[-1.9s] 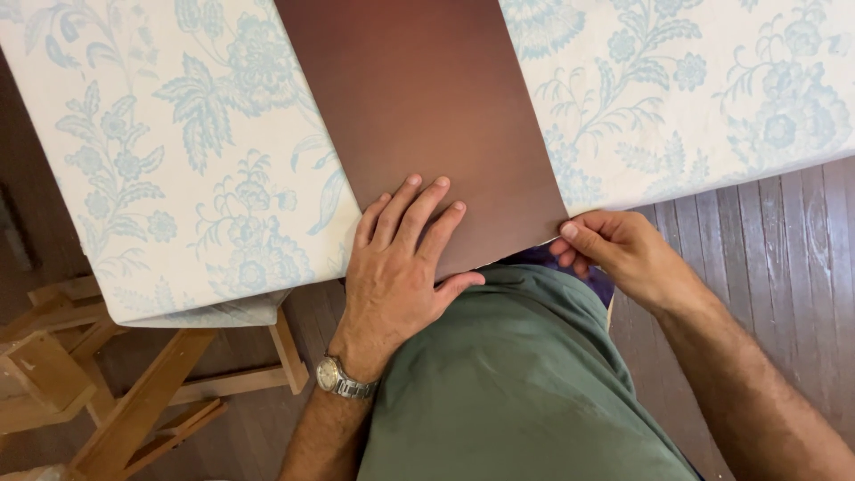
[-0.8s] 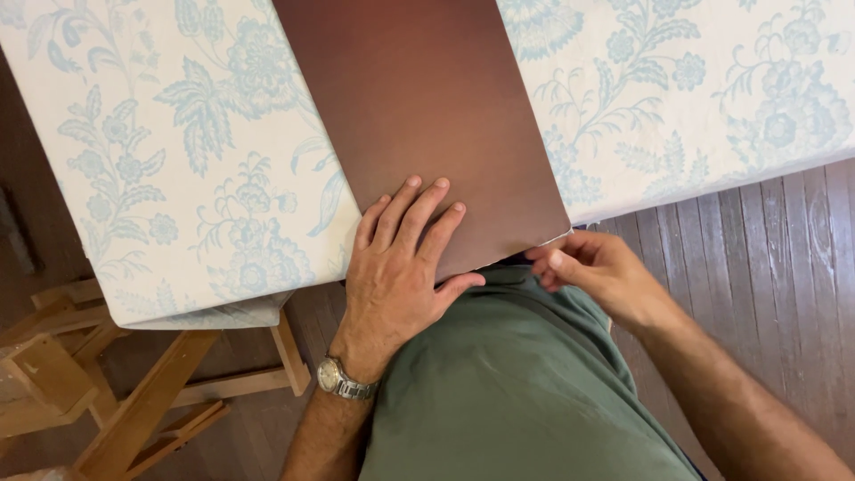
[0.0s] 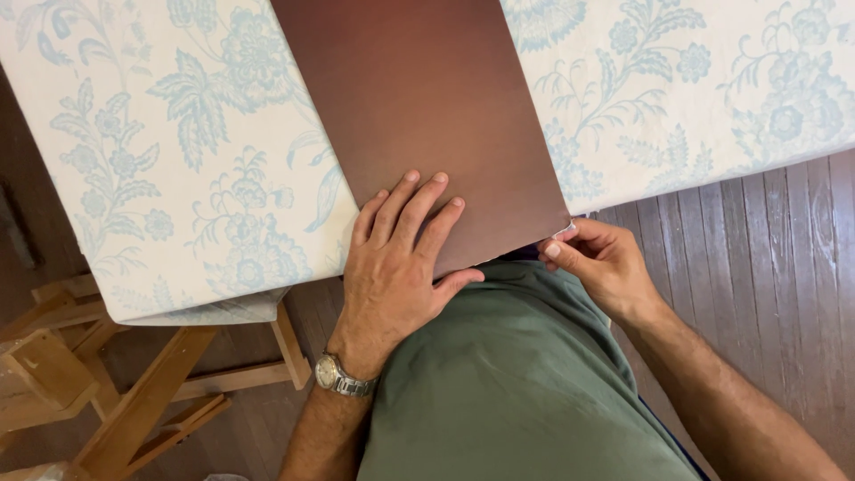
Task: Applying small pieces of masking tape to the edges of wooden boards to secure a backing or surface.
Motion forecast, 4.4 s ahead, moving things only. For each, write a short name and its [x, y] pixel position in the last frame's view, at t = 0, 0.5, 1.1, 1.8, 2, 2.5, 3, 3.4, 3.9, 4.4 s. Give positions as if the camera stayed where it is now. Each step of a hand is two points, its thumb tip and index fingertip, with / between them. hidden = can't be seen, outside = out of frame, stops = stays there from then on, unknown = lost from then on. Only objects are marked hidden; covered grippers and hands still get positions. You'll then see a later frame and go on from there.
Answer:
small white paper scrap: [564, 231] [569, 237] [578, 231] [573, 232] [571, 235] [580, 260] [569, 267] [565, 304] [491, 337] [333, 325]
left hand: [487, 271]/[458, 203] [488, 271]/[458, 203] [488, 270]/[459, 202] [488, 271]/[458, 203] [488, 271]/[459, 203] [483, 271]/[456, 203] [531, 291]/[571, 221] [559, 326]/[570, 282] [489, 338]/[481, 337] [327, 323]/[328, 349]
right hand: [546, 246]/[546, 253] [566, 250]/[565, 255] [584, 241]/[584, 248] [576, 244]/[575, 255] [570, 247]/[567, 258] [579, 278]/[571, 284] [574, 279]/[566, 281] [567, 313]/[563, 315] [559, 315]/[554, 315] [591, 254]/[597, 261]

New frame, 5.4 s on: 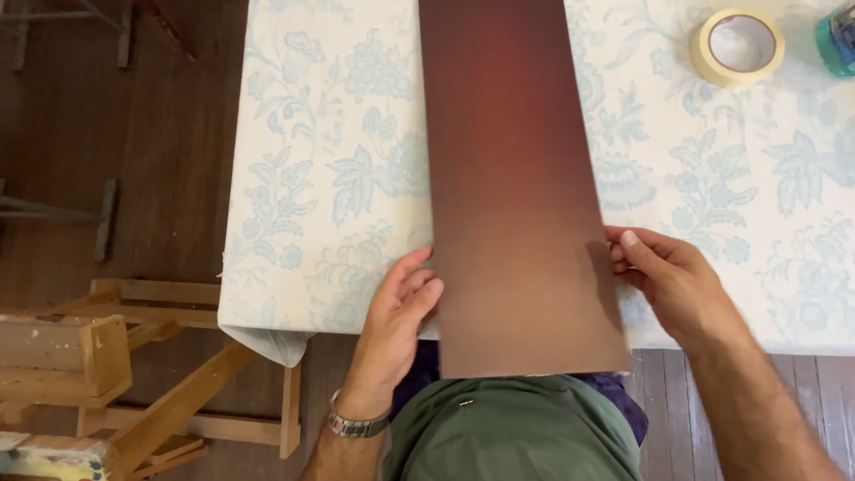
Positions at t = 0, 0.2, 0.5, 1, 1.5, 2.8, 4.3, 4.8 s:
long board with red-brown gradient covering: [512, 160] [508, 159] [542, 153] [647, 147] [501, 163] [489, 182] stops
left hand: [437, 281]/[437, 252] [444, 279]/[453, 250] [470, 293]/[460, 246] [461, 312]/[477, 307] [468, 342]/[458, 286] [453, 320]/[441, 319] [434, 323]/[429, 325] [443, 330]/[440, 324]
right hand: [625, 236]/[600, 232] [615, 239]/[594, 233] [644, 235]/[639, 211] [691, 156]/[698, 95] [487, 240]/[499, 186] [480, 311]/[467, 296] [466, 312]/[461, 321] [465, 317]/[463, 326]

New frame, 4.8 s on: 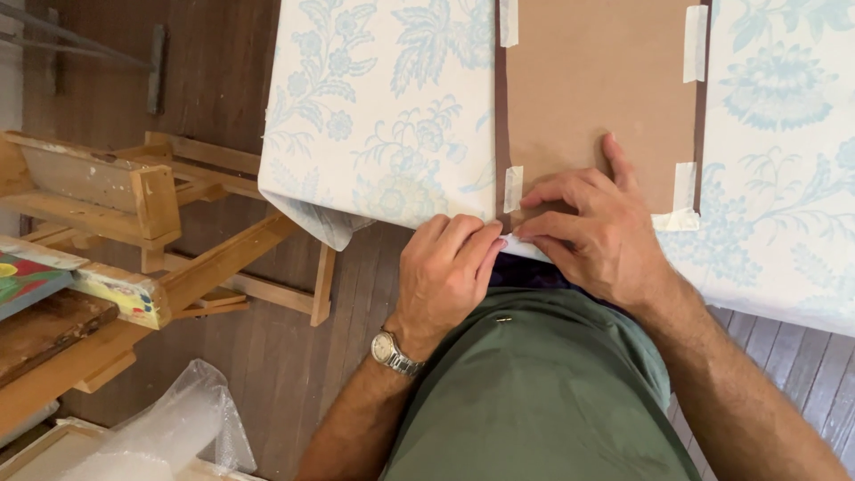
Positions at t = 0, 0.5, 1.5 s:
right hand: [527, 224]/[523, 234] [525, 226]/[521, 214] [525, 216]/[526, 217]

